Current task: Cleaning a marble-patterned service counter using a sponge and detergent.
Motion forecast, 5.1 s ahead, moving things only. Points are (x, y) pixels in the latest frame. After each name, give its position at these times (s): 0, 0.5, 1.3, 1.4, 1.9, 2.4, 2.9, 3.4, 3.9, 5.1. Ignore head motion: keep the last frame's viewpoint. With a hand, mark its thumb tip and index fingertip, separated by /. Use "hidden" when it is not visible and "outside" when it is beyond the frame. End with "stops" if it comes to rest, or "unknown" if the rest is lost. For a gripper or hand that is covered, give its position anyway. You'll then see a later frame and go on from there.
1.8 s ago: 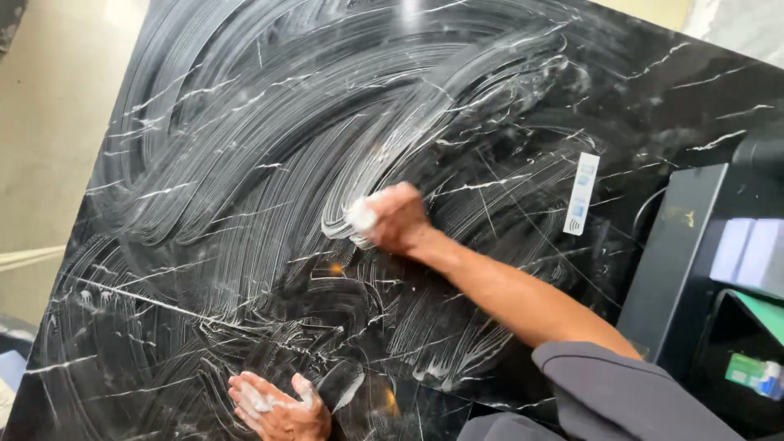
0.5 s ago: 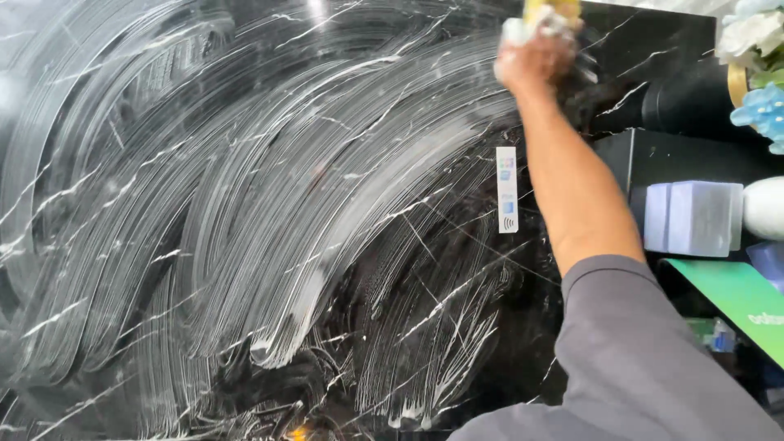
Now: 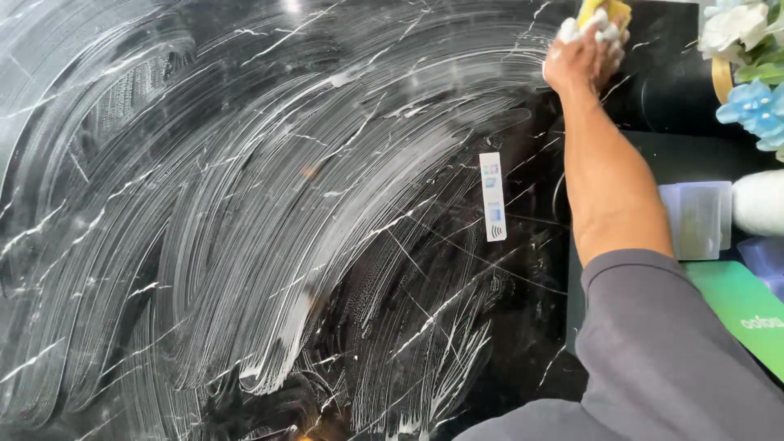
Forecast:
yellow soapy sponge: (603, 23) (331, 209) (422, 158) (356, 177) (398, 240) (474, 319) (531, 277) (529, 183) (545, 393) outside
right hand: (561, 42)/(605, 18) (337, 247)/(320, 219) (414, 164)/(427, 164) (342, 187)/(366, 177) (410, 254)/(397, 243) (464, 346)/(462, 305) (493, 315)/(527, 276) (503, 223)/(531, 189) (524, 417)/(545, 380) outside

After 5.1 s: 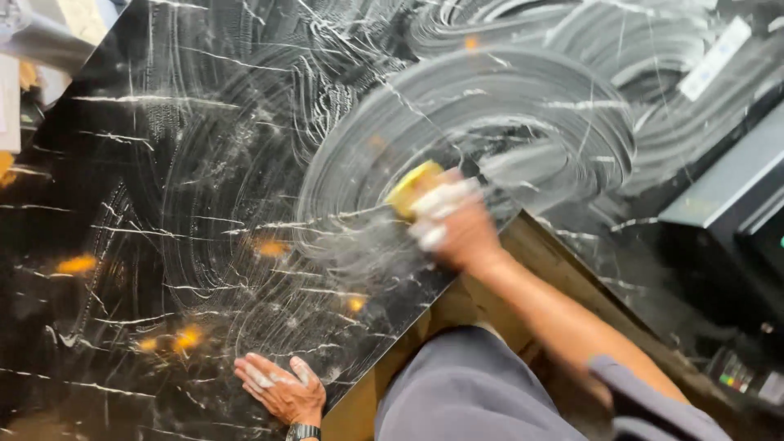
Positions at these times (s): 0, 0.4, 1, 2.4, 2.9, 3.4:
yellow soapy sponge: (424, 195) outside outside outside (369, 33) (183, 46)
left hand: (293, 357)/(249, 354) (305, 316)/(260, 306) (305, 313)/(260, 304) (309, 316)/(260, 302) (307, 316)/(264, 306) (300, 309)/(260, 300)
right hand: (420, 209)/(409, 197) (463, 9)/(455, 6) outside/(485, 4) outside (348, 38)/(365, 31) (191, 71)/(172, 25)

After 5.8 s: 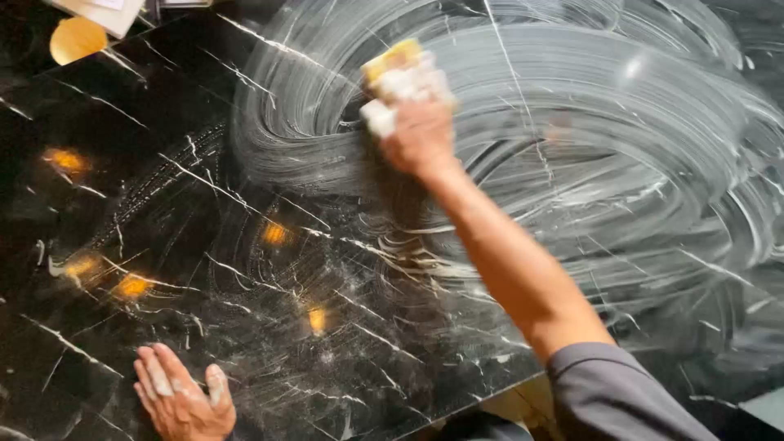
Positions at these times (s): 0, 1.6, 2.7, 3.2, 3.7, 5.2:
yellow soapy sponge: (399, 75) (509, 312) (617, 231) (694, 355) (548, 144) (261, 358)
left hand: (214, 366)/(156, 347) (146, 318)/(93, 294) (417, 334)/(403, 295) (407, 316)/(391, 276) (281, 409)/(230, 399) (41, 377)/outside
right hand: (375, 111)/(388, 99) (490, 306)/(496, 291) (614, 227)/(617, 208) (690, 341)/(719, 347) (507, 165)/(535, 130) (250, 347)/(258, 343)

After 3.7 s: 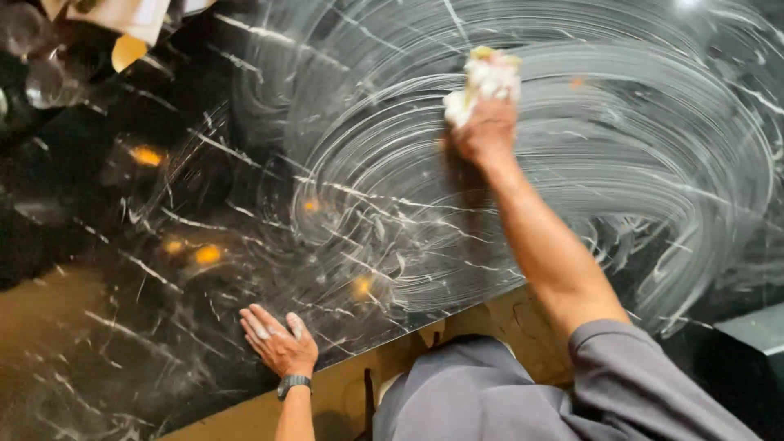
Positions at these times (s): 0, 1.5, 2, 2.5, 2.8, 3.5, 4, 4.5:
yellow soapy sponge: (492, 75) (274, 274) (342, 158) (514, 111) (199, 193) (183, 160) outside (302, 97)
left hand: (292, 314)/(254, 304) (134, 286)/(100, 275) (156, 304)/(120, 294) (181, 298)/(145, 278) (166, 249)/(126, 231) (132, 220)/(94, 201) stops
right hand: (458, 99)/(480, 63) (264, 265)/(271, 263) (336, 173)/(353, 169) (489, 115)/(497, 107) (203, 207)/(213, 195) (179, 155)/(182, 145) outside (291, 124)/(291, 93)

